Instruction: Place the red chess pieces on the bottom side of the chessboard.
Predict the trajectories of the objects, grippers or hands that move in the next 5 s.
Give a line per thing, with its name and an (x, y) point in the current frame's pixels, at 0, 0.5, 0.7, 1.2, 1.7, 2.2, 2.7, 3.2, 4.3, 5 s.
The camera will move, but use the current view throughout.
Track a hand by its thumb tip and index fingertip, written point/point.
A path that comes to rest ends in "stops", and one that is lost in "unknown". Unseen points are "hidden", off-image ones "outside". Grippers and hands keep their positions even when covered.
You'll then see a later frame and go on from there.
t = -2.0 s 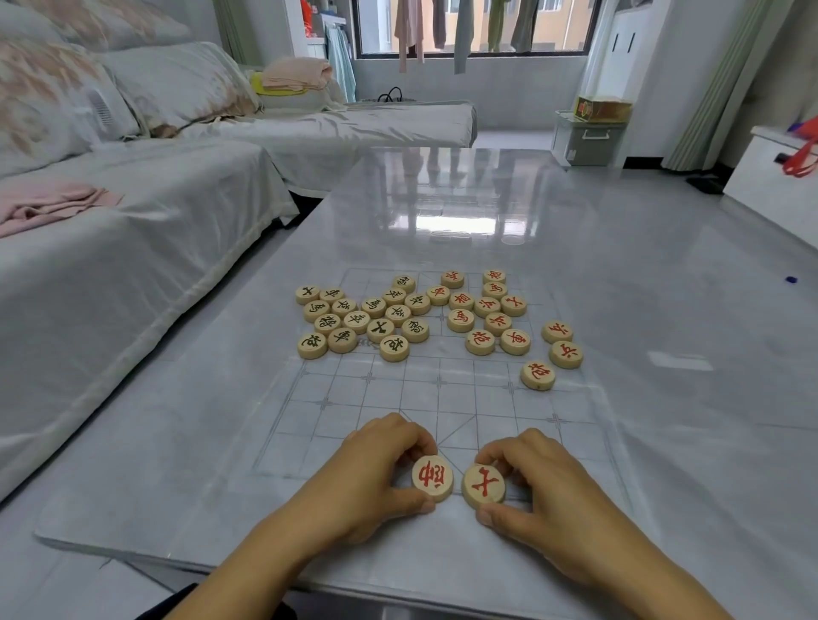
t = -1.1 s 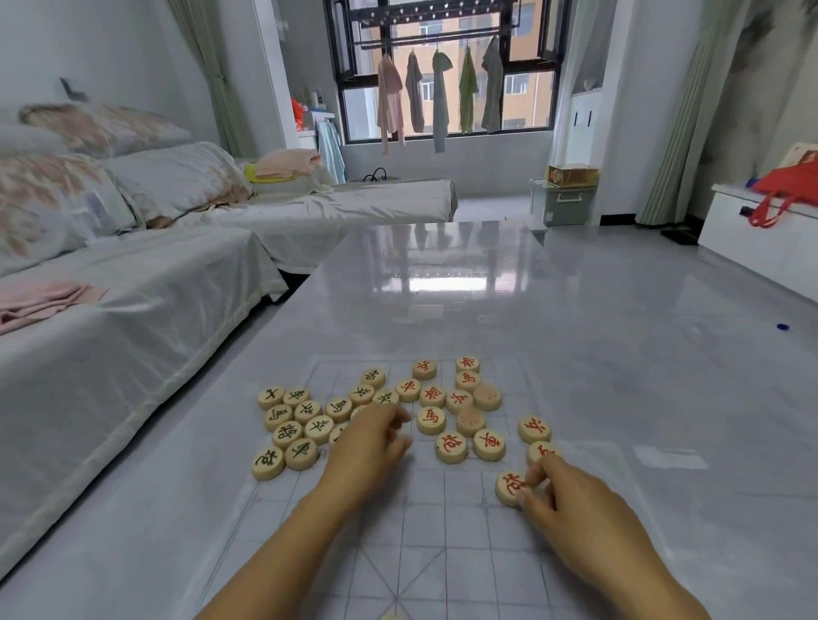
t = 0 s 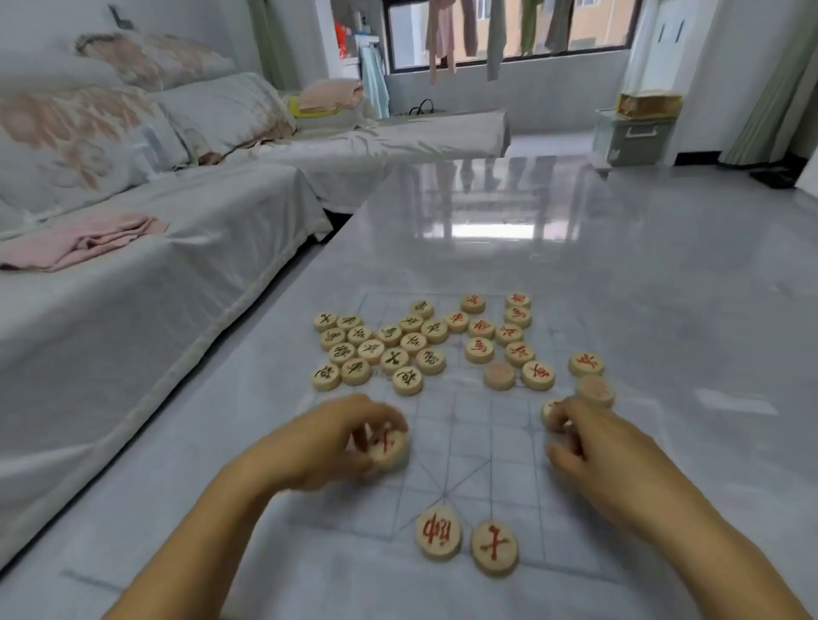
red advisor piece (士): (387, 446) (385, 518) (387, 527) stops
red elephant piece (相): (482, 329) (482, 329) (482, 329) (482, 329) (482, 329) (482, 329) (482, 329) (482, 329) (577, 375) (639, 411)
left hand: (385, 467)/(416, 435) (390, 537)/(406, 489) (384, 550)/(412, 485) (394, 547)/(409, 501) (405, 513)/(407, 469) (389, 441)/(397, 411) (439, 406)/(451, 391) (506, 380)/(520, 353) (584, 387)/(584, 352) (500, 289)/(508, 281)
right hand: (539, 432)/(536, 424) (473, 535)/(489, 509) (463, 579)/(479, 513) (474, 513)/(491, 478) (596, 397)/(588, 360) (587, 381)/(586, 344) (546, 378)/(547, 344) (530, 395)/(517, 357) (568, 373)/(567, 362) (630, 400)/(633, 388)

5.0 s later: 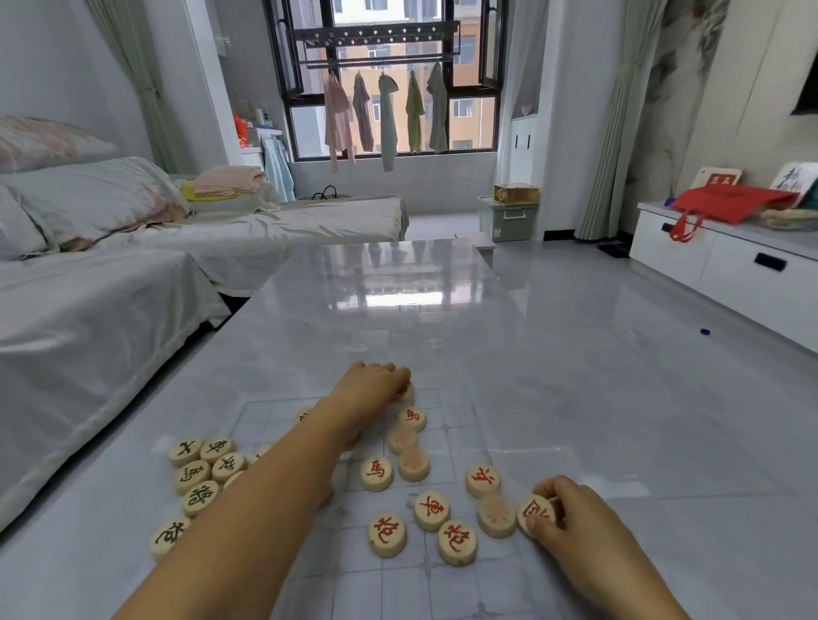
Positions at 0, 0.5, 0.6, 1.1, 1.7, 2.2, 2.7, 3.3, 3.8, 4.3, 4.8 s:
red elephant piece (相): (536, 514) outside outside outside outside outside stops
red elephant piece (相): (405, 391) outside outside outside outside stops
red horse piece (馬): (376, 472) (376, 472) (376, 472) (376, 472) (376, 472) (376, 472) (376, 472) (366, 457) outside (483, 618) (495, 615)
red soldier piece (兵): (364, 405) (364, 405) (364, 405) (364, 405) (364, 405) (364, 405) (364, 405) (364, 405) (364, 405) (369, 421) (375, 440)
left hand: (392, 387)/(399, 376) outside outside outside outside outside outside outside/(216, 588) outside/(215, 568) unknown
right hand: (524, 506)/(525, 491) outside/(450, 619) outside outside outside outside (446, 602)/(438, 558) (357, 446)/(358, 432) outside/(434, 543) unknown

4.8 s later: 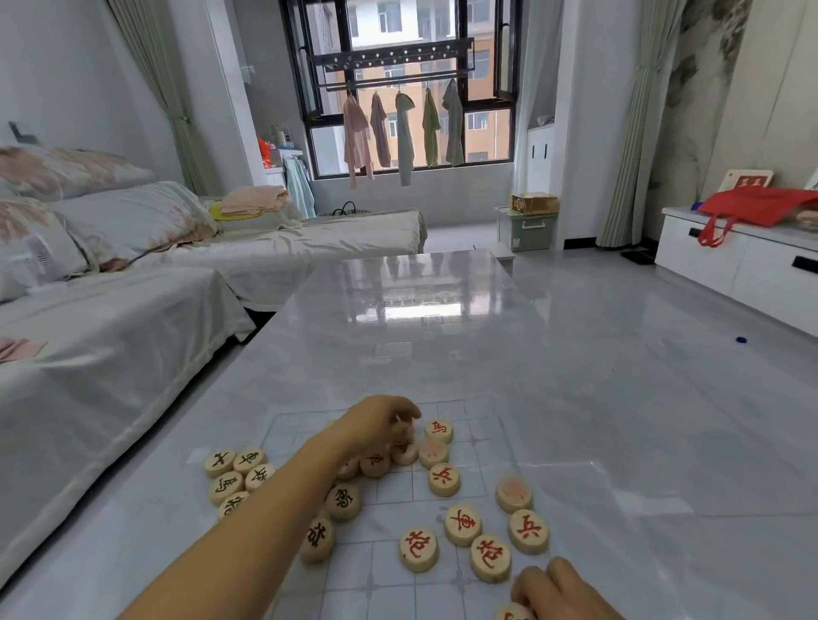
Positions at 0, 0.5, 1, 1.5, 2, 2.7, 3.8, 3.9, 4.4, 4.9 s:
red horse piece (馬): (438, 431) (380, 406) outside outside outside outside outside outside outside outside

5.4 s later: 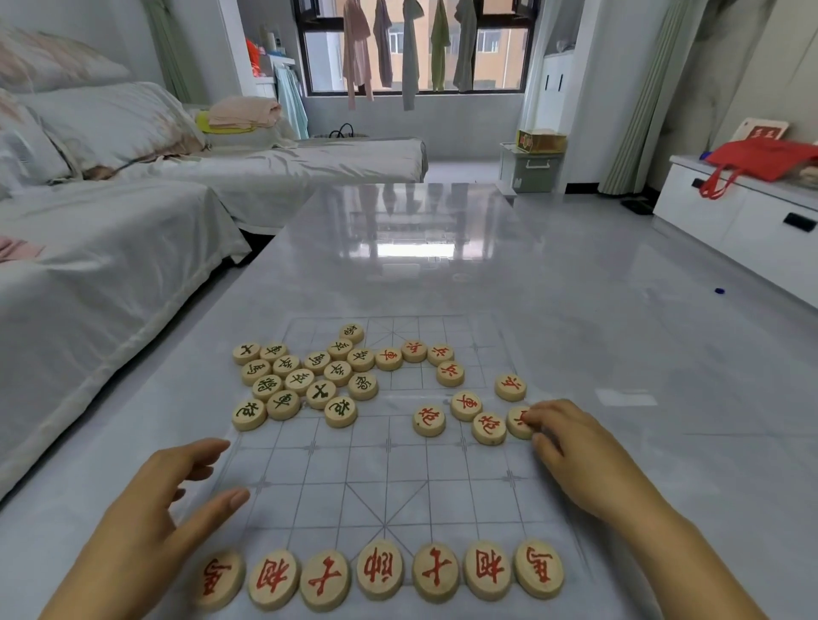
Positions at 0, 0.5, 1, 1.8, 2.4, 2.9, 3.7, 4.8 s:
red chariot piece (車): (467, 405) (467, 405) (467, 405) (436, 480) (431, 489) (431, 489) (492, 430) (577, 532)
red chariot piece (車): (389, 358) (389, 358) (392, 374) (399, 402) (391, 405) (391, 405) (391, 405) (169, 543)
red cannon piece (炮): (428, 419) (428, 419) (428, 419) (399, 465) (364, 473) stops
red soldier piece (兵): (521, 421) (525, 436) (525, 446) (524, 456) (515, 466) hidden hidden (514, 469)
left hand: (250, 503)/(245, 449) (266, 505)/(274, 451) (441, 363)/(439, 337) (496, 414)/(514, 379) (334, 366)/(356, 337) (293, 462)/(297, 416) (323, 465)/(331, 417) (194, 548)/(176, 550)
right hand: (532, 420)/(517, 406) (523, 438)/(509, 397) (504, 446)/(509, 412) (505, 463)/(513, 434) (497, 481)/(500, 430) (476, 432)/(464, 412) (471, 439)/(479, 419) (572, 566)/(553, 509)

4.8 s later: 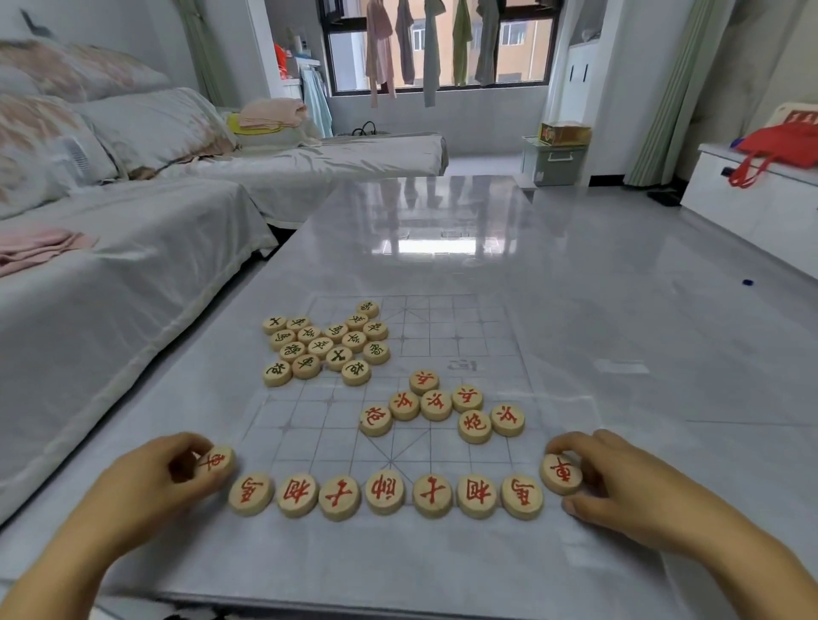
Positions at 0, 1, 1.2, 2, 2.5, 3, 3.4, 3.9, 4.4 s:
red chariot piece (車): (561, 472) (572, 495) stops
red chariot piece (車): (215, 461) (202, 491) (199, 492) (199, 493) (202, 492) stops
red cannon piece (炮): (474, 426) (474, 426) (474, 426) (474, 426) (474, 426) (474, 426) (474, 426) (474, 426) (500, 415)
red cannon piece (炮): (374, 419) (374, 419) (374, 419) (374, 419) (374, 419) (374, 419) (374, 419) (374, 419) (352, 421)
red soldier piece (兵): (507, 419) (507, 419) (507, 419) (507, 419) (507, 419) (507, 419) (507, 419) (506, 392) (499, 385)
left hand: (234, 469)/(220, 468) (213, 509)/(208, 465) (206, 503)/(224, 462) (216, 507)/(210, 474) (211, 510)/(213, 477) (215, 512)/(219, 475) (218, 497)/(216, 459) (370, 410)/(371, 384) (365, 416)/(378, 404)
right hand: (552, 495)/(538, 449) (583, 545)/(552, 467) (580, 540)/(550, 463) (570, 541)/(541, 456) (558, 521)/(552, 484) (556, 525)/(553, 491) (550, 443)/(551, 420) (500, 394)/(493, 364) (490, 415)/(487, 392)

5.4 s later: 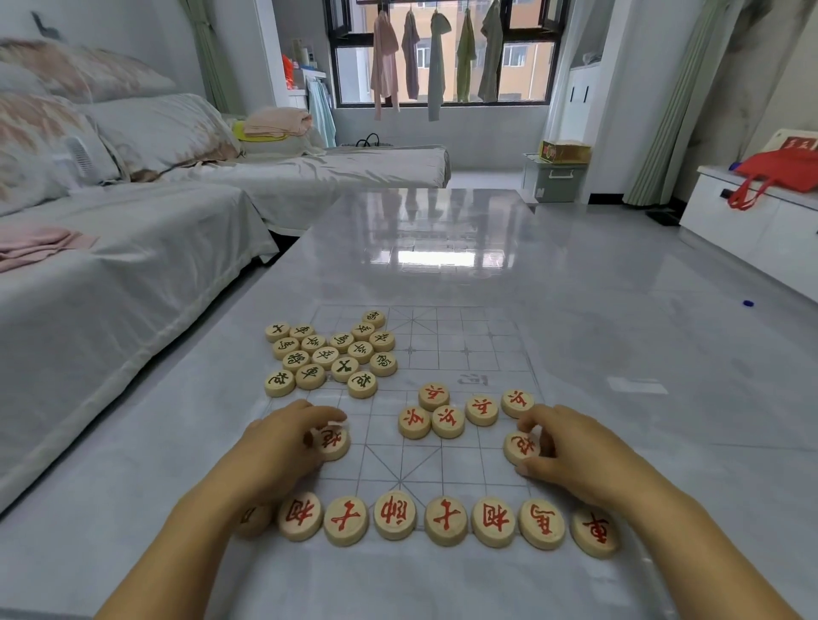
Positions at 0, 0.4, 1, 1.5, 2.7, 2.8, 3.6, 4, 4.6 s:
red cannon piece (炮): (520, 447) (553, 419) (518, 444) stops
red cannon piece (炮): (331, 441) (330, 444) (330, 444) (333, 441) (288, 440) stops
red soldier piece (兵): (518, 403) (518, 403) (518, 403) (518, 403) (518, 403) (518, 403) (557, 401) (554, 415) (584, 387)
red soldier piece (兵): (482, 409) (482, 409) (482, 409) (482, 409) (482, 409) (482, 409) (482, 409) (481, 413) (470, 389)
red soldier piece (兵): (433, 395) (433, 395) (433, 395) (433, 395) (433, 395) (433, 395) (433, 395) (422, 380) (406, 358)
left hand: (323, 439)/(347, 402) (263, 417)/(259, 392) (281, 431)/(275, 408) (348, 445)/(338, 408) (297, 448)/(292, 418) (297, 449)/(291, 418) (419, 447)/(430, 415) (474, 403)/(498, 379) (484, 379)/(492, 366)
right hand: (510, 453)/(510, 423) (533, 412)/(565, 421) (500, 450)/(514, 410) (506, 451)/(500, 413) (506, 452)/(499, 416) (505, 452)/(499, 414) (540, 398)/(531, 384) (542, 414)/(534, 378) (577, 381)/(577, 362)

